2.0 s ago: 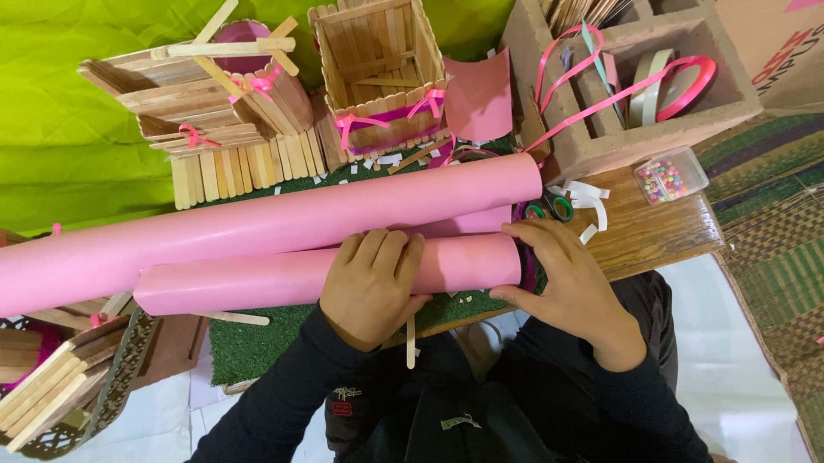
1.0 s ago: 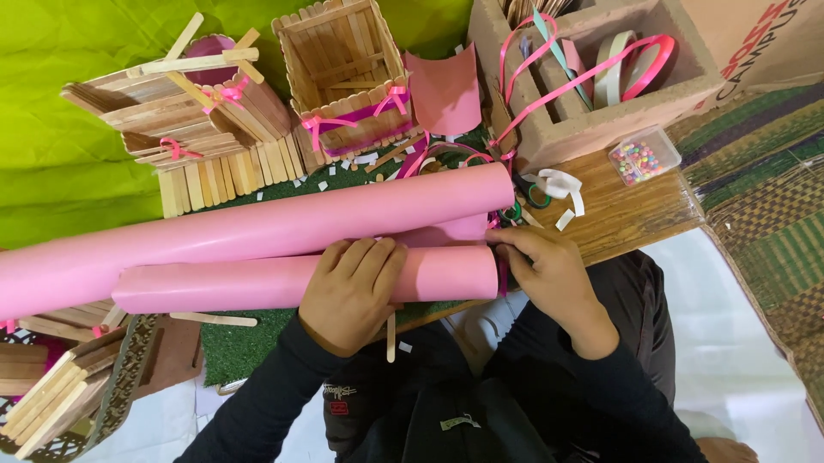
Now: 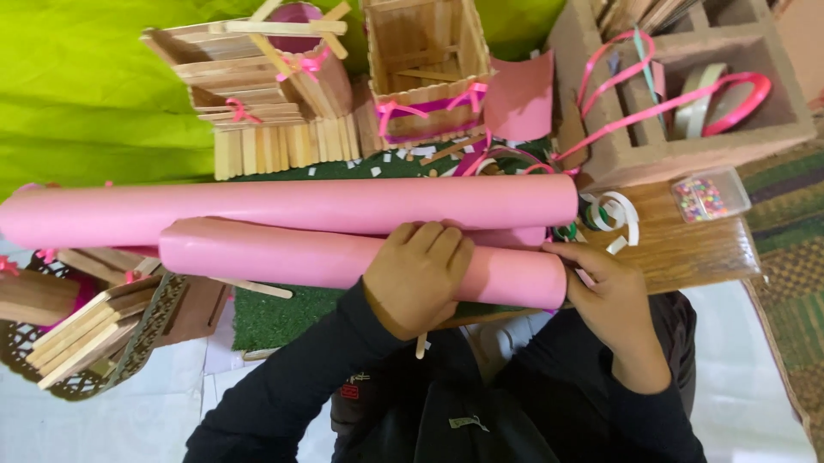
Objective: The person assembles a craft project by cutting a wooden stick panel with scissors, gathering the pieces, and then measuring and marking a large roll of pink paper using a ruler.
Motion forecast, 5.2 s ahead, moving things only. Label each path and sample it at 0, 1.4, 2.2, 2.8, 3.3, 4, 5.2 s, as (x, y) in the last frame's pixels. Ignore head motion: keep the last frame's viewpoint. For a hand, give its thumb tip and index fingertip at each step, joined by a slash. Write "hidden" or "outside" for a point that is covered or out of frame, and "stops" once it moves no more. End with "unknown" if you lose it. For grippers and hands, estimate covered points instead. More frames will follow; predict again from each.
large pink paper roll: (315, 229) (298, 268) (298, 260) (301, 258) (306, 261) (312, 261) (298, 266)
narrow pink paper strip: hidden hidden hidden (578, 260) (585, 264) (593, 279) (601, 283)
left hand: (454, 277)/(470, 238) (469, 294)/(474, 253) (466, 287)/(481, 233) (465, 270)/(474, 241) (466, 261)/(481, 240) (475, 289)/(477, 254) (476, 281)/(479, 252)
right hand: (557, 266)/(545, 247) (565, 257)/(551, 247) (571, 263)/(556, 241) (569, 239)/(549, 223) (589, 246)/(579, 234) (580, 224)/(584, 215) (599, 241)/(613, 212)

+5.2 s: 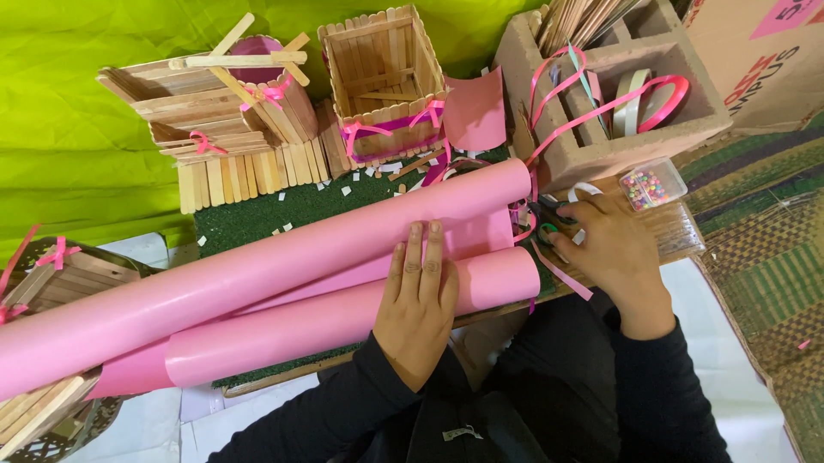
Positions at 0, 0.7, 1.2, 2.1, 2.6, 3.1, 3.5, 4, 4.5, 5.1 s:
large pink paper roll: (270, 289) (273, 291) (276, 290) (285, 290) (283, 287) (283, 289) (254, 302) (251, 300) (247, 292) (236, 299)
black and green scissors: (545, 216) (587, 212) (639, 157) (661, 243) (611, 226) (588, 235) (554, 228) (561, 214) (569, 198) (694, 142)
long pink ribbon: (579, 120) (563, 124) (556, 134) (621, 213) (609, 192) (591, 185) (581, 192) (575, 197) (577, 194) (572, 206)
right hand: (556, 236)/(565, 208) (615, 233)/(612, 203) (676, 166)/(651, 147) (699, 227)/(682, 268) (615, 256)/(616, 204) (607, 239)/(600, 226) (583, 238)/(579, 217) (589, 227)/(577, 210) (597, 221)/(598, 221) (751, 122)/(715, 128)

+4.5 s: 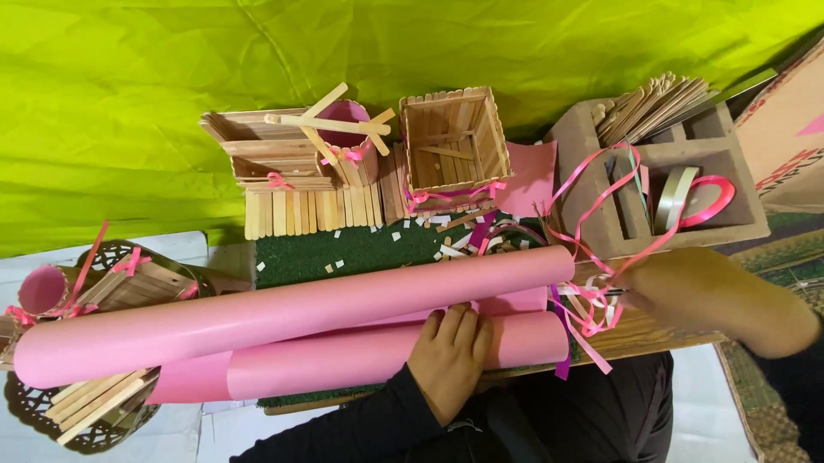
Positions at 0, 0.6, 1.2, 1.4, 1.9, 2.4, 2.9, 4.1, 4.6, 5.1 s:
large pink paper roll: (303, 324) (292, 329) (305, 329) (304, 327) (307, 325) (305, 328) (305, 333) (205, 231) (101, 292) (125, 286)
black and green scissors: (618, 292) (743, 277) (643, 322) (635, 318) (635, 330) (644, 332) (580, 308) (494, 346) (371, 345) (366, 299)
long pink ribbon: (612, 268) (568, 251) stops
left hand: (483, 345)/(484, 313) (480, 352)/(482, 315) (482, 345)/(486, 308) (482, 349)/(486, 311) (482, 348)/(486, 312) (483, 352)/(487, 314) (481, 351)/(483, 313) (357, 325)/(387, 326) (302, 358)/(323, 332) (326, 360)/(318, 318)
right hand: (630, 301)/(629, 298) (792, 246)/(757, 243) (633, 323)/(643, 306) (626, 320)/(635, 304) (649, 356)/(644, 321) (664, 367)/(666, 328) (575, 341)/(570, 272) (450, 338)/(478, 313) (363, 346)/(363, 320) (359, 317)/(363, 281)

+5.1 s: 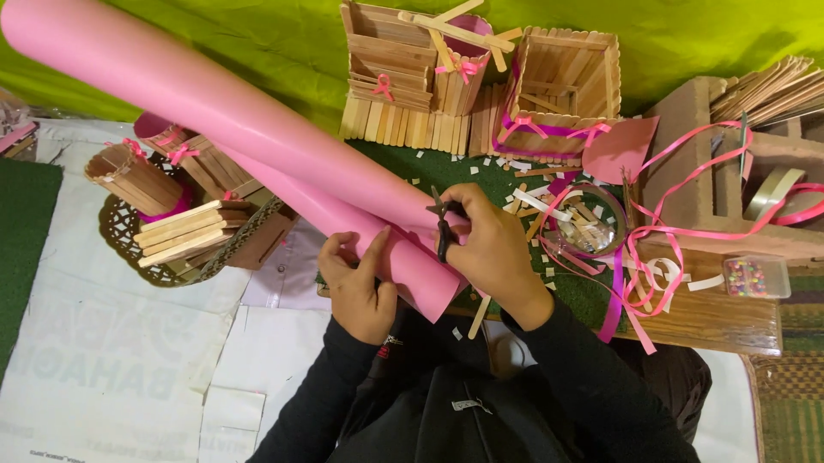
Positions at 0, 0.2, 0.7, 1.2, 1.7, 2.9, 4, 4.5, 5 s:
large pink paper roll: (238, 141) (224, 136) (222, 143) (252, 146) (294, 131) (331, 126) (319, 115) (307, 108) (295, 107)
black and green scissors: (443, 221) (437, 233) (437, 252) (468, 222) (543, 202) (572, 220) (514, 291) (517, 318) (527, 330)
left hand: (386, 272)/(390, 229) (401, 257)/(330, 227) (394, 254)/(300, 234) (389, 262)/(302, 225) (365, 271)/(335, 233) (376, 251)/(356, 218) (367, 215)/(352, 202) (365, 215)/(348, 195) (372, 217)/(342, 198)
right hand: (431, 236)/(446, 203) (426, 242)/(438, 211) (423, 261)/(431, 227) (444, 233)/(456, 193) (488, 233)/(521, 184) (526, 239)/(564, 178) (484, 280)/(489, 243) (497, 278)/(497, 254) (484, 293)/(502, 275)

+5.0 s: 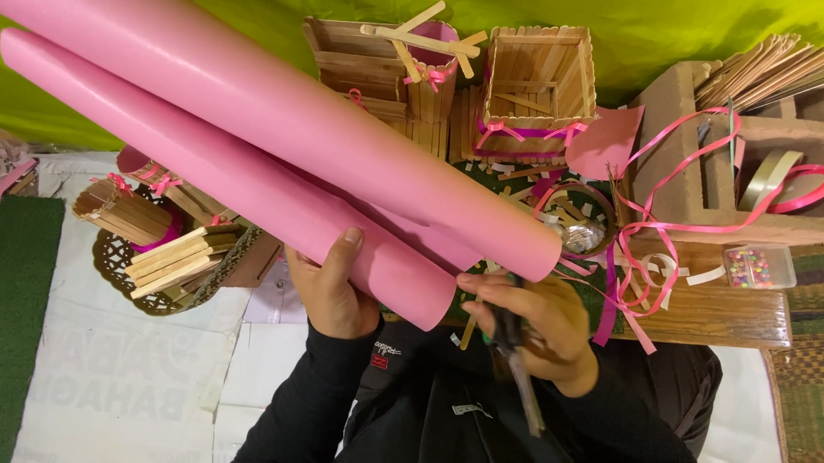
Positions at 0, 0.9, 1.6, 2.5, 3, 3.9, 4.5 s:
large pink paper roll: (257, 135) (244, 151) (261, 153) (295, 175) (293, 175) (288, 170) (279, 167)
black and green scissors: (510, 341) (631, 273) (630, 244) (554, 294) (522, 283) (513, 283) (514, 283)
left hand: (350, 234)/(321, 218) (330, 224)/(310, 205) (351, 235)/(340, 213) (341, 223)/(355, 209) (342, 212)/(337, 208) (349, 215)/(340, 210) (350, 219)/(337, 211)
right hand: (466, 304)/(480, 286) (505, 278)/(581, 190) (514, 269)/(578, 182) (545, 342)/(549, 262) (526, 330)/(552, 296) (505, 322)/(557, 293) (507, 320)/(566, 291)

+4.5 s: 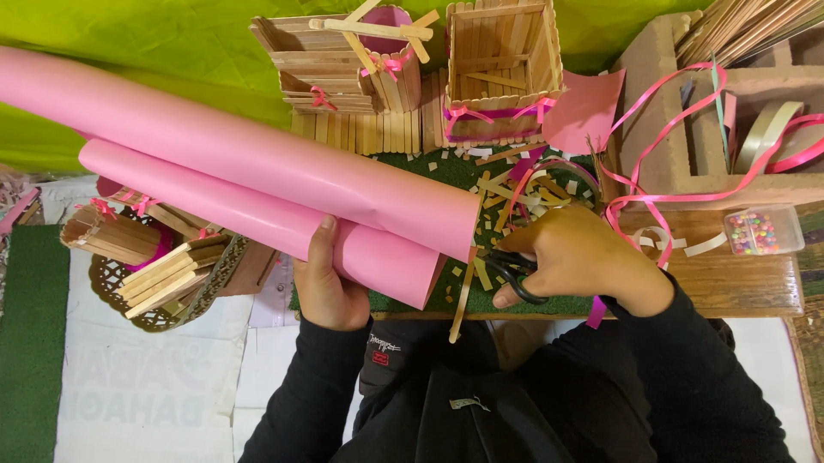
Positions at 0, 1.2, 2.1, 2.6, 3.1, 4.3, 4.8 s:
large pink paper roll: (245, 170) (245, 183) (248, 177) (221, 189) (222, 186) (229, 178) (234, 180)
black and green scissors: (500, 264) (513, 272) (535, 279) (689, 313) outside outside outside
gray tube: hidden hidden (480, 285) (534, 289) (637, 270) (617, 48) (617, 40)
left hand: (324, 215)/(313, 208) (345, 240)/(339, 213) (353, 245)/(340, 217) (294, 229)/(298, 203) (305, 229)/(306, 206) (325, 226)/(324, 206) (325, 225)/(323, 205)
right hand: (495, 302)/(553, 267) (459, 297)/(481, 265) (476, 302)/(497, 264) (604, 326)/(652, 301) (721, 323)/(794, 316) outside (667, 0)/outside

